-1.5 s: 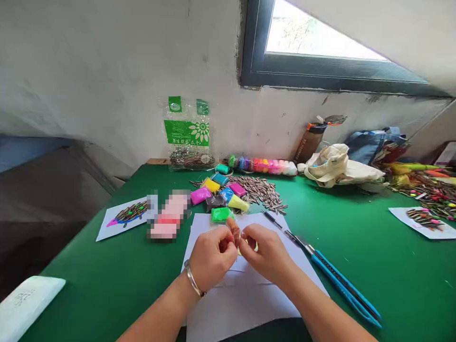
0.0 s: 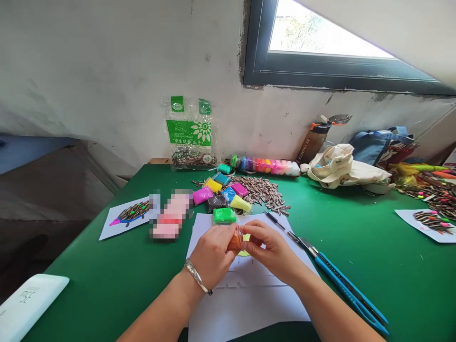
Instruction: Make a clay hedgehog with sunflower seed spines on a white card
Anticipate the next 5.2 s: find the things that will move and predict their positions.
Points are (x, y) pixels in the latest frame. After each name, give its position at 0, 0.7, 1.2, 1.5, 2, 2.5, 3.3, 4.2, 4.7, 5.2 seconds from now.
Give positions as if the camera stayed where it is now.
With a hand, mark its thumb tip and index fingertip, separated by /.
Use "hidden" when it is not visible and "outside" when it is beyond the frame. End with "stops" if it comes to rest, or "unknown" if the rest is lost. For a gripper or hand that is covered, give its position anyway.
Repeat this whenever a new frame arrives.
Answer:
small orange clay lump: hidden hidden hidden hidden (248, 228) (248, 232) (244, 234) (249, 235) (247, 231) (242, 237)
left hand: (235, 242)/(241, 227) (248, 249)/(249, 228) (243, 245)/(247, 231) (245, 244)/(248, 231) (240, 237)/(238, 220) (242, 239)/(241, 221) (241, 239)/(241, 222) (237, 236)/(237, 219) (237, 237)/(237, 220) (242, 242)/(243, 225)
right hand: (242, 242)/(233, 235) (244, 240)/(245, 249) (244, 242)/(248, 255) (244, 241)/(247, 248) (256, 228)/(254, 232) (251, 229)/(252, 238) (248, 234)/(246, 240) (252, 231)/(253, 234) (255, 226)/(249, 226) (243, 237)/(241, 241)

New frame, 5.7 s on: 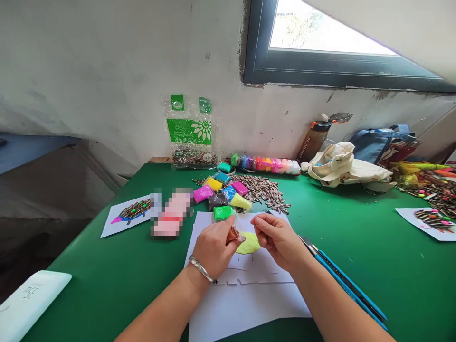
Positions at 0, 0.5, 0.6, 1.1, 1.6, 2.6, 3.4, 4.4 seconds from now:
orange clay packet: (234, 235) (225, 225) (225, 223) hidden hidden (230, 226) stops
small orange clay lump: (253, 222) (245, 221) (247, 221) (255, 221) (244, 221) hidden hidden (245, 237)
left hand: (240, 235)/(238, 218) (226, 226)/(227, 211) (226, 226)/(227, 211) (243, 236)/(242, 221) (240, 232)/(240, 221) (241, 231)/(245, 229) (256, 246)/(261, 246) (249, 235)/(250, 245)
right hand: (256, 219)/(254, 225) (254, 228)/(251, 218) (254, 225)/(251, 219) (258, 214)/(255, 225) (253, 226)/(251, 217) (256, 214)/(246, 226) (278, 211)/(248, 208) (248, 235)/(246, 241)

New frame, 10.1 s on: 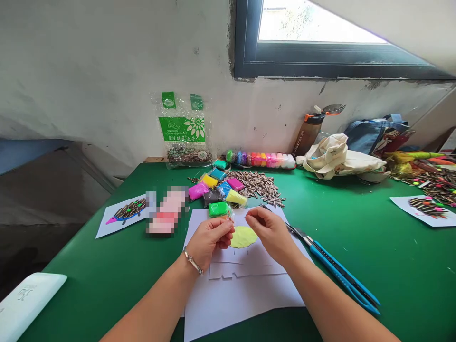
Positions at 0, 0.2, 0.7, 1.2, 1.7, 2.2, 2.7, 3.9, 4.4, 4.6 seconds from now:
tiny orange clay strip: (247, 218) (247, 216) (247, 216) (248, 215) (241, 228) (246, 242) (245, 245) (247, 250) stops
right hand: (247, 217)/(246, 222) (249, 214)/(248, 217) (250, 216)/(246, 215) (249, 213)/(248, 219) (243, 229)/(241, 229) (250, 245)/(245, 251) (250, 248)/(244, 252) (255, 255)/(244, 253) stops

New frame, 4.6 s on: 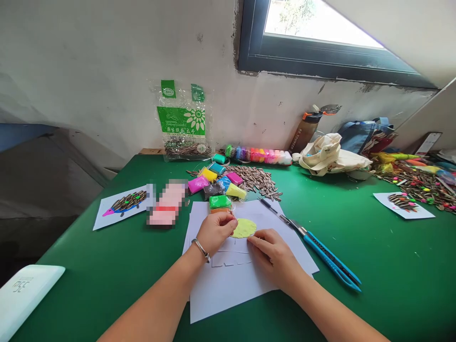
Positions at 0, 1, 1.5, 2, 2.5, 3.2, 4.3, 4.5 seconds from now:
right hand: (256, 247)/(245, 241) (256, 248)/(244, 246) (259, 247)/(246, 241) (257, 249)/(246, 245) (258, 248)/(246, 241) (254, 249)/(244, 244) (261, 237)/(254, 227) (259, 237)/(253, 229)

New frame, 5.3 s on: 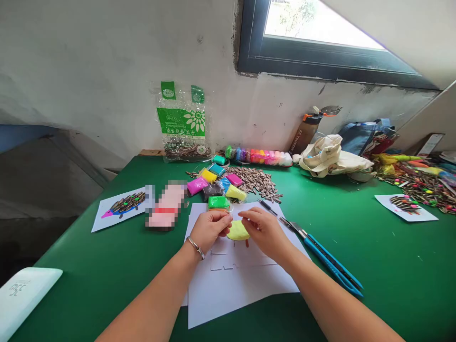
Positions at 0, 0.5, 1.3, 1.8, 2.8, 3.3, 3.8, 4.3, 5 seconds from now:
small orange clay lump: (232, 218) (236, 220) (236, 224) (235, 230) (233, 243) stops
left hand: (237, 216)/(233, 223) (239, 216)/(238, 229) (241, 219)/(241, 235) (233, 220)/(230, 234) (230, 222)/(231, 233) (231, 236)/(231, 237) (233, 238)/(232, 233) (233, 238)/(231, 236) (230, 238)/(229, 239)
right hand: (246, 220)/(236, 217) (239, 219)/(235, 221) (236, 228)/(235, 230) (239, 241)/(236, 245) (243, 252)/(234, 248) stops

